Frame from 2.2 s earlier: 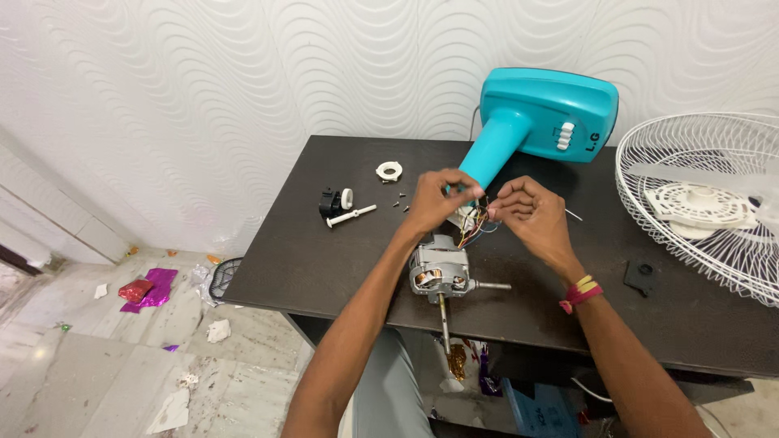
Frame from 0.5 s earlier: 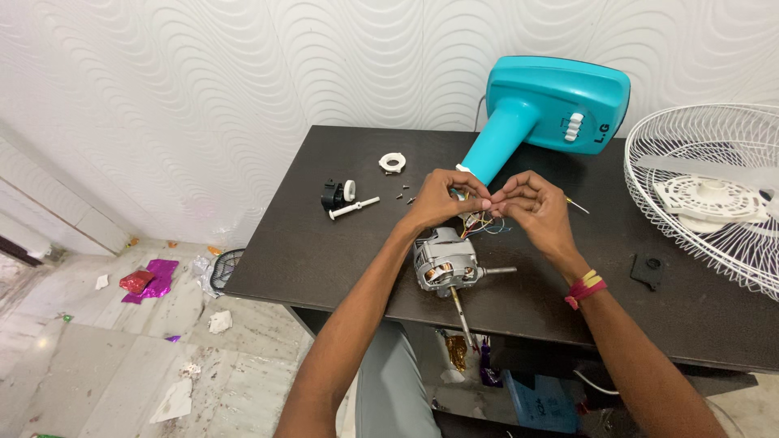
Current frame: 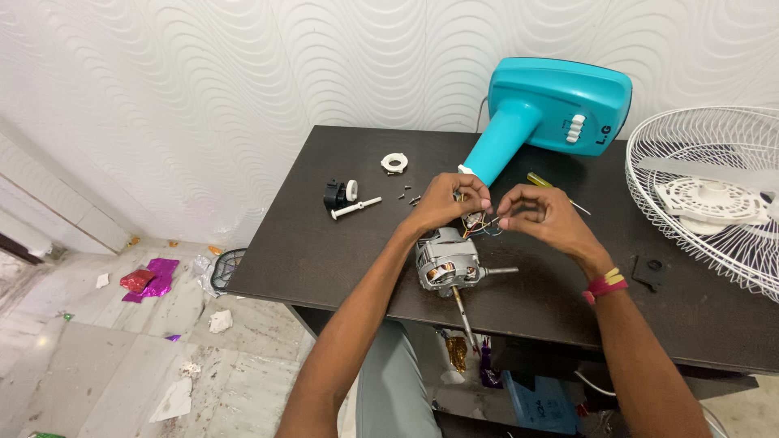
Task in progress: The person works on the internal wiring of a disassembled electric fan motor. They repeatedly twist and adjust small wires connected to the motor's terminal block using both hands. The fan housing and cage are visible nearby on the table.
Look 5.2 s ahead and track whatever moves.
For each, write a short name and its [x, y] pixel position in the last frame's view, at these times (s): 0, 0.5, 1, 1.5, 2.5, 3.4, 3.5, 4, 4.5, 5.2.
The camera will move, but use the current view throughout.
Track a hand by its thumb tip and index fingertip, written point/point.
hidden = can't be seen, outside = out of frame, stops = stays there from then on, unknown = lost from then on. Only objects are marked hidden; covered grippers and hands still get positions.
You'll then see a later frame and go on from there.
right hand: [502, 223]/[500, 213] [501, 226]/[497, 217] [503, 228]/[493, 218] [505, 201]/[517, 199] [496, 204]/[498, 194] [501, 200]/[501, 198] [498, 201]/[500, 200] [508, 195]/[505, 193] [503, 199]/[496, 207] [502, 198]/[501, 216]

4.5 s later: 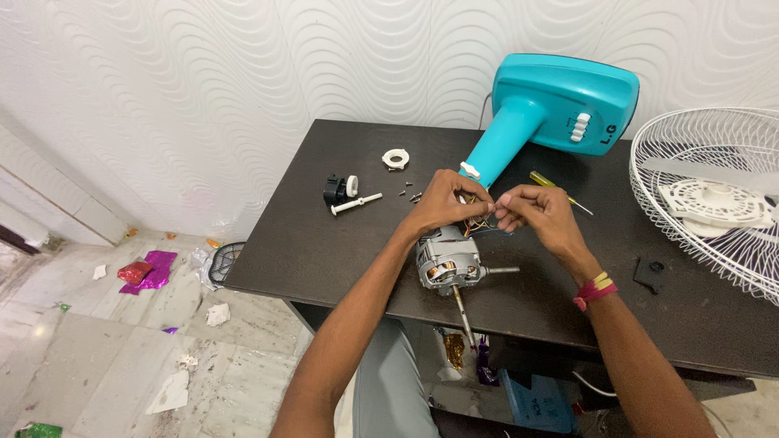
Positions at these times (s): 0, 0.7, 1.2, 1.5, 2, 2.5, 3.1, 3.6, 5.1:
right hand: [506, 198]/[499, 205] [505, 197]/[504, 214] [500, 204]/[495, 211] [501, 206]/[500, 198] [501, 213]/[497, 204] [501, 205]/[502, 192] stops

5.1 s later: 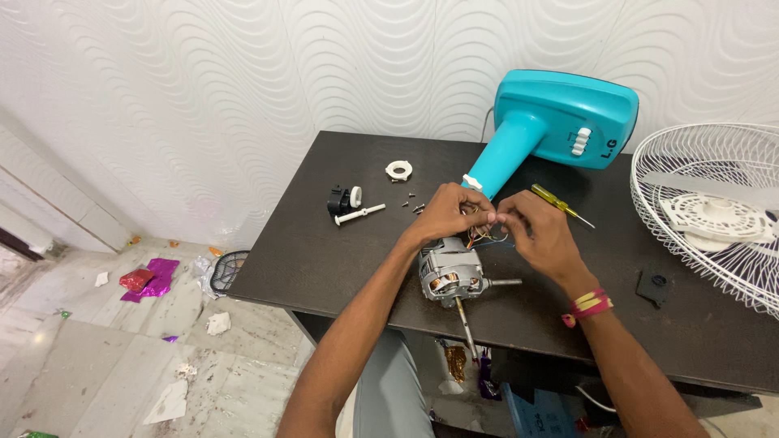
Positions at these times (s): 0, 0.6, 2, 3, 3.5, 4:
left hand: [492, 218]/[492, 216] [493, 217]/[492, 215] [490, 218]/[492, 218] [493, 218]/[493, 218] [495, 222]/[493, 221] [488, 191]/[492, 204]
right hand: [501, 215]/[501, 212] [512, 204]/[508, 201] [509, 212]/[510, 208] [501, 217]/[502, 214] [501, 218]/[502, 219] [512, 205]/[511, 206]

